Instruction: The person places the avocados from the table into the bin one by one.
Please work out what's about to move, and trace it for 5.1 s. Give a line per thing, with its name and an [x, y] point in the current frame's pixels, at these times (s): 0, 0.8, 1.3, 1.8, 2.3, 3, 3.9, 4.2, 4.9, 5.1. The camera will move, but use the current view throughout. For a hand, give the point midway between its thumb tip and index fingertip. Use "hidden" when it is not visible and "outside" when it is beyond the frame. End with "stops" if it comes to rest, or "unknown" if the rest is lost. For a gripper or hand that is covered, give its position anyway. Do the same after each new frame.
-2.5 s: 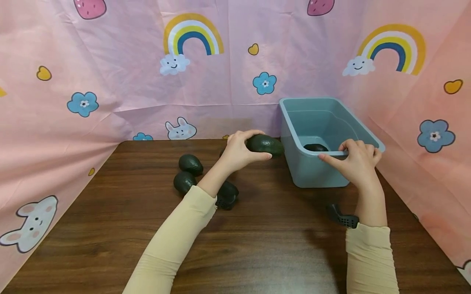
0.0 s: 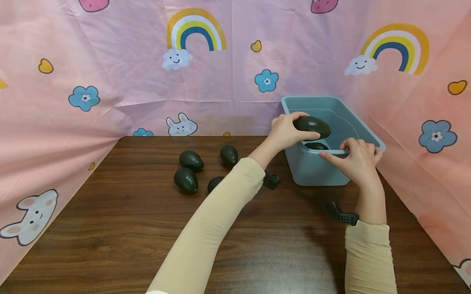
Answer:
dark green avocado: [312, 127] [318, 131] [321, 138] [320, 139] hidden hidden hidden hidden hidden hidden
left hand: [306, 125] [312, 129] [315, 137] stops

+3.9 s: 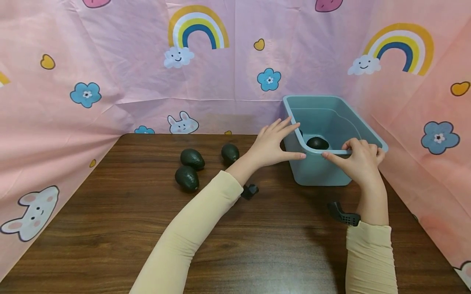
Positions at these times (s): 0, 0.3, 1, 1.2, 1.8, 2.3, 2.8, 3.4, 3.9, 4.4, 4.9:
left hand: [294, 139] [289, 142] [273, 148] [268, 148] [247, 153] [234, 156] [221, 158] [207, 160] [197, 163] [190, 164] unknown

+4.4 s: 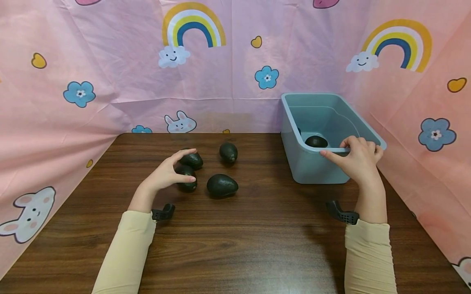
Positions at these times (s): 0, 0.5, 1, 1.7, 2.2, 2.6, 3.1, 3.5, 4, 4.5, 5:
dark green avocado: [185, 178] [185, 178] [185, 178] [185, 179] [187, 179] [186, 179] [186, 180] [186, 174] [186, 171] [188, 169] [190, 166]

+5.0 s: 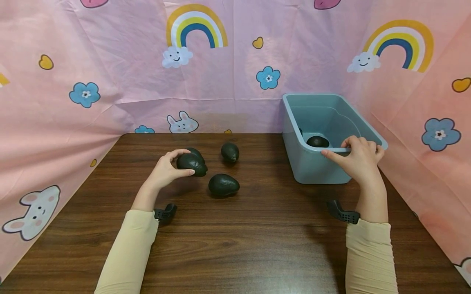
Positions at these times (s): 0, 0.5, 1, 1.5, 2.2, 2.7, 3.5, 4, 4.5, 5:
dark green avocado: [191, 165] [195, 162] [201, 161] [206, 160] [217, 158] [231, 152] [252, 141] [264, 137] [282, 130] [294, 125]
left hand: [185, 162] [190, 159] [195, 157] [200, 157] [211, 154] [225, 149] [245, 137] [257, 133] [273, 126] [286, 121]

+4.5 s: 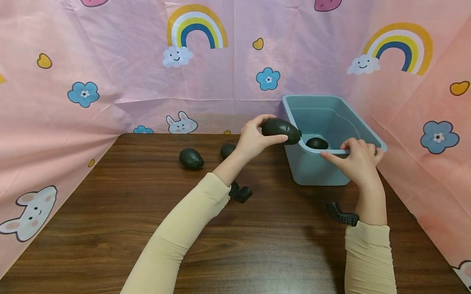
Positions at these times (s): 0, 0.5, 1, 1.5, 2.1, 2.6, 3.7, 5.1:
dark green avocado: [281, 131] [294, 127] [302, 126] [307, 127] [314, 127] [317, 133] hidden hidden
left hand: [273, 127] [286, 122] [294, 121] [299, 121] [307, 122] [311, 129] [313, 130] [307, 132]

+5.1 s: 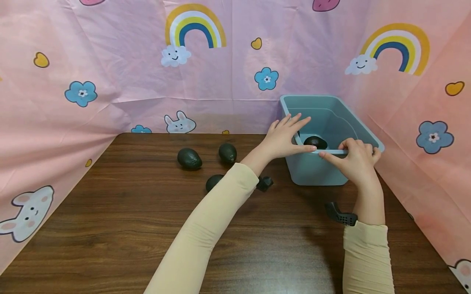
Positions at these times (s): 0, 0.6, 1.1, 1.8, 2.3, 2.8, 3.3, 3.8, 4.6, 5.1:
left hand: [305, 132] [302, 134] [293, 133] [280, 135] [269, 137] [256, 137] [240, 131] [226, 129] [203, 128] [192, 134]

